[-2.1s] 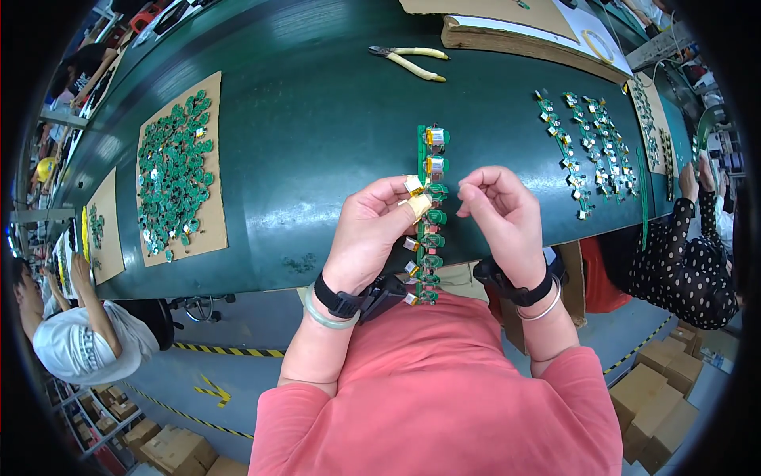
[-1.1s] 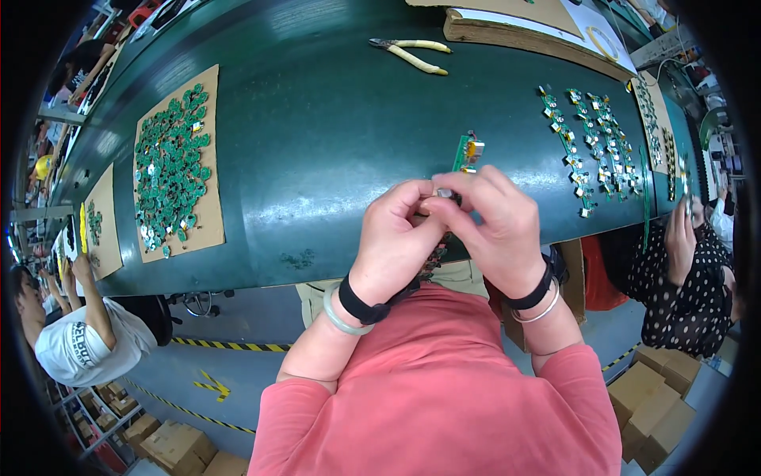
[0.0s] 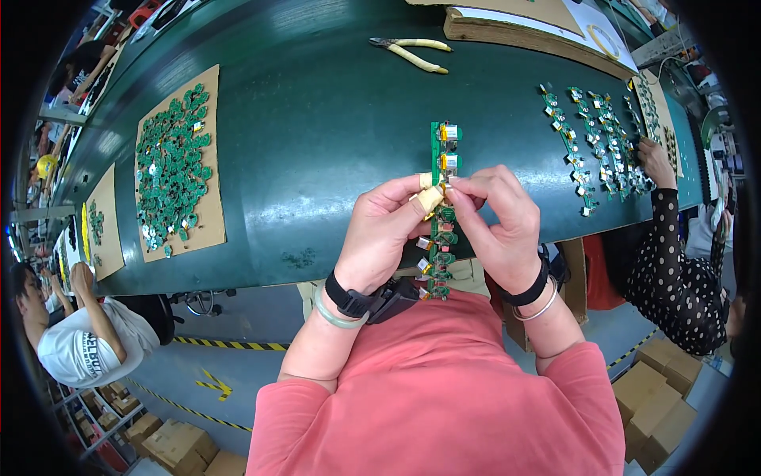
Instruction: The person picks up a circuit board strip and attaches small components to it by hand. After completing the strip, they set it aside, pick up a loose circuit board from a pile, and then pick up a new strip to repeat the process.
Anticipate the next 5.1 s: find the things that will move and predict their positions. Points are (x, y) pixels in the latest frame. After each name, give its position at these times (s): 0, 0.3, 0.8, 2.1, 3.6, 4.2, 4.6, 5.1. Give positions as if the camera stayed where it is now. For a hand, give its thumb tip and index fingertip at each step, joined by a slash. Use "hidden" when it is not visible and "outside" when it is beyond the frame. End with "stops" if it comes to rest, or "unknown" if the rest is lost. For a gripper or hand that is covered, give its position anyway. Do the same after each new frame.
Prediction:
green circuit board strip with silver batteries: (442, 212) (444, 212) (454, 201) (459, 184) (449, 207) (443, 176) (428, 167) (451, 186)
left hand: (429, 193)/(439, 176) (431, 196)/(441, 177) (440, 214)/(450, 197) (444, 216)/(449, 197) (431, 209)/(443, 187) (421, 205)/(441, 184) (418, 197)/(423, 176) (435, 217)/(444, 194)
right hand: (455, 196)/(459, 187) (460, 197)/(464, 185) (466, 185)/(465, 175) (456, 210)/(457, 193) (459, 217)/(460, 213) (451, 168)/(448, 165) (453, 195)/(457, 181) (468, 194)/(458, 191)

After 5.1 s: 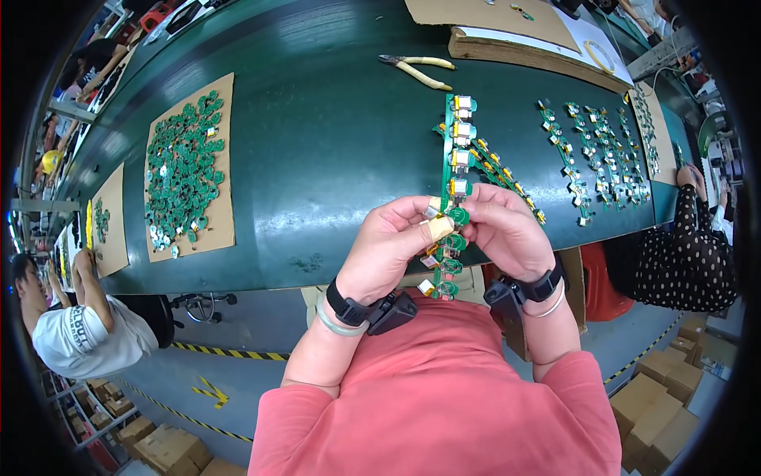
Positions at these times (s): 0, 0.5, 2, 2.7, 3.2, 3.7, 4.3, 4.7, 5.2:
green circuit board strip with silver batteries: (454, 195) (460, 172) (450, 189) (437, 164) (452, 169) (442, 165) (434, 157) (446, 159) (439, 168)
left hand: (439, 224)/(447, 203) (440, 211)/(438, 179) (434, 216)/(444, 197) (425, 208)/(433, 188) (433, 219)/(441, 200) (439, 215)/(439, 179) (428, 210)/(433, 183) (434, 216)/(440, 191) (431, 213)/(439, 193)
right hand: (470, 202)/(460, 200) (442, 216)/(441, 202) (457, 220)/(458, 209) (459, 200)/(463, 190) (470, 202)/(464, 199) (465, 198)/(472, 187) (460, 209)/(461, 194) (455, 210)/(457, 201) (454, 218)/(454, 206)

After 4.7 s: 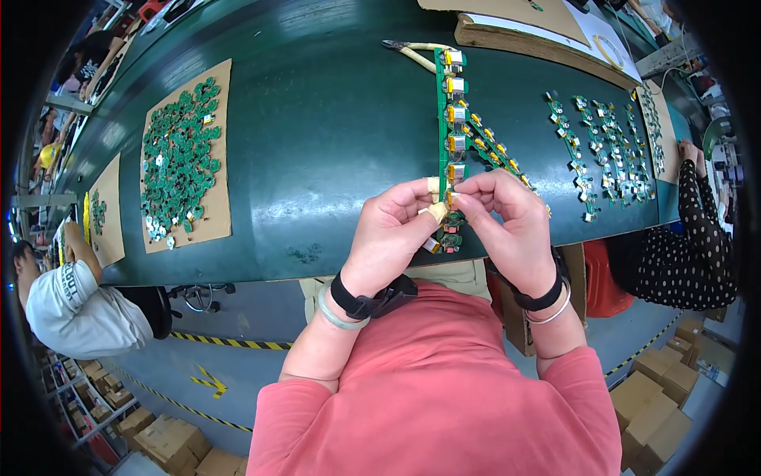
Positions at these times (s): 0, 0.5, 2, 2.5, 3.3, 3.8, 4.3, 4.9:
green circuit board strip with silver batteries: (452, 149) (444, 157) (451, 147) (459, 156) (447, 144) (454, 133) (448, 146) (457, 145)
left hand: (438, 208)/(445, 181) (435, 205)/(443, 183) (447, 212)/(454, 175) (448, 216)/(455, 179) (440, 209)/(442, 166) (443, 208)/(445, 165) (444, 203)/(448, 168) (436, 208)/(445, 176)
right hand: (460, 202)/(463, 193) (459, 210)/(459, 197) (477, 190)/(469, 194) (470, 198)/(463, 196) (459, 218)/(462, 201) (465, 203)/(465, 197) stops

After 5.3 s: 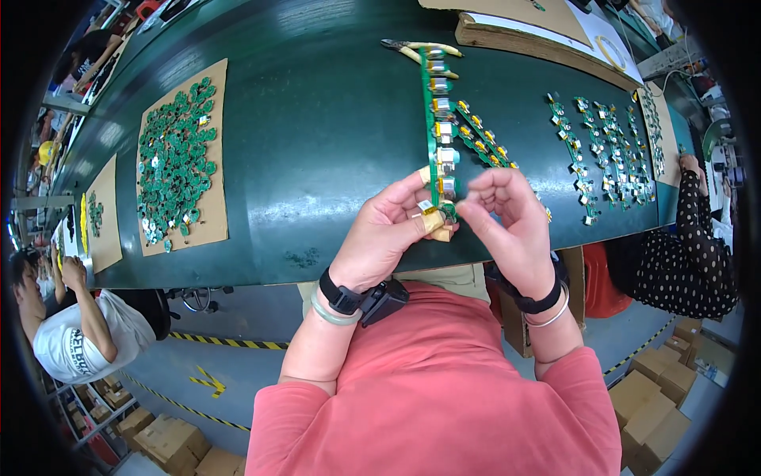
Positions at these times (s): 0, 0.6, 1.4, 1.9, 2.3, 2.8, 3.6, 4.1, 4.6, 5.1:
green circuit board strip with silver batteries: (441, 131) (437, 131) (443, 132) (443, 133) (434, 123) (438, 129) (430, 164) (412, 189) (399, 200) (367, 239)
stacked green circuit board strips: (493, 151) (493, 151) (493, 151) (493, 151) (493, 151) (493, 151) (493, 151) (493, 151) (493, 151) (508, 166)
left hand: (439, 214)/(443, 169) (438, 215)/(438, 166) (446, 221)/(447, 171) (440, 219)/(441, 167) (438, 214)/(439, 169) (438, 217)/(442, 175) (431, 236)/(437, 204) (417, 254)/(423, 232) (406, 258)/(415, 239) (320, 245)/(350, 195)
right hand: (466, 204)/(469, 190) (467, 209)/(467, 199) (474, 195)/(472, 187) (452, 225)/(452, 213) (466, 218)/(467, 205) (459, 213)/(460, 202) (450, 235)/(451, 237) (430, 249)/(432, 255) (424, 249)/(422, 256) (494, 179)/(517, 170)

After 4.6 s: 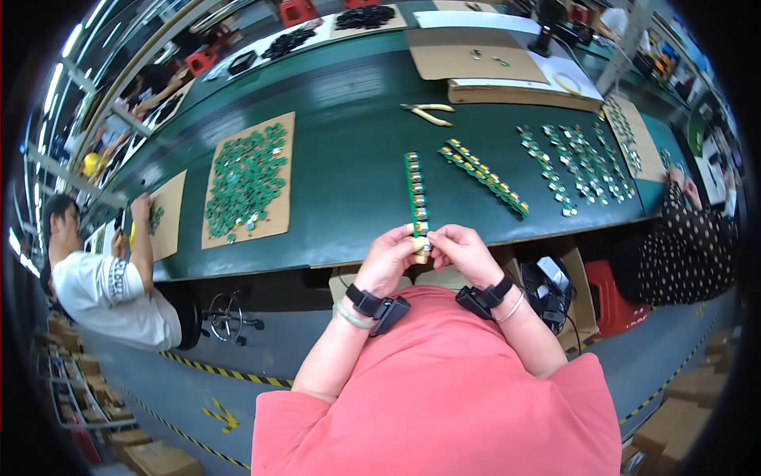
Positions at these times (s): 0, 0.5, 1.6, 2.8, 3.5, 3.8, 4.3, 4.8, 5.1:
green circuit board strip with silver batteries: (417, 202) (416, 159) (434, 198) (441, 185) (448, 190) stops
stacked green circuit board strips: (485, 177) (478, 166) (454, 186) (450, 182) (458, 201) stops
green circuit board strip with loose batteries: (548, 170) (548, 170) (548, 170) (548, 170) (548, 170) (550, 176) (556, 165) (545, 135) (480, 181)
left hand: (423, 240)/(429, 230) (371, 179)/(387, 148) (422, 151)/(425, 144) (419, 209)/(416, 183) (421, 208)/(421, 185) (419, 206)/(420, 185) (417, 204)/(420, 186) (408, 174)/(413, 162) (458, 157)/(463, 148)
right hand: (435, 234)/(435, 243) (479, 182)/(496, 175) (468, 192)/(457, 174) (454, 221)/(458, 187) (542, 151)/(542, 145) (537, 136)/(538, 137) (550, 123)/(550, 122) (563, 97)/(552, 92) (496, 130)/(486, 130)

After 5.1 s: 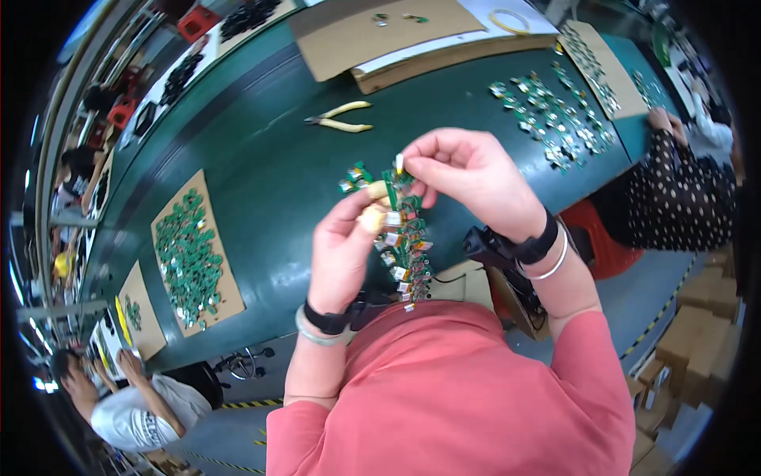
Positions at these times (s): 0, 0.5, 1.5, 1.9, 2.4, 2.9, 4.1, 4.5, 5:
green circuit board strip with loose batteries: (410, 232) (366, 246) (342, 260) (348, 251) (352, 253) (348, 259) (358, 249) (360, 254) (354, 259)
left hand: (373, 210)/(379, 185) (352, 203)/(356, 187) (339, 213)/(341, 205) (331, 213)/(329, 195) (333, 218)/(333, 196) (331, 222)/(330, 201) (338, 220)/(341, 206) (341, 227)/(347, 211) (351, 226)/(348, 211)
right hand: (412, 163)/(399, 162) (370, 186)/(367, 179) (341, 191)/(329, 183) (349, 207)/(346, 195) (345, 208)/(343, 196) (345, 213)/(345, 203) (358, 218)/(355, 211) (365, 197)/(353, 197) (353, 215)/(350, 200)

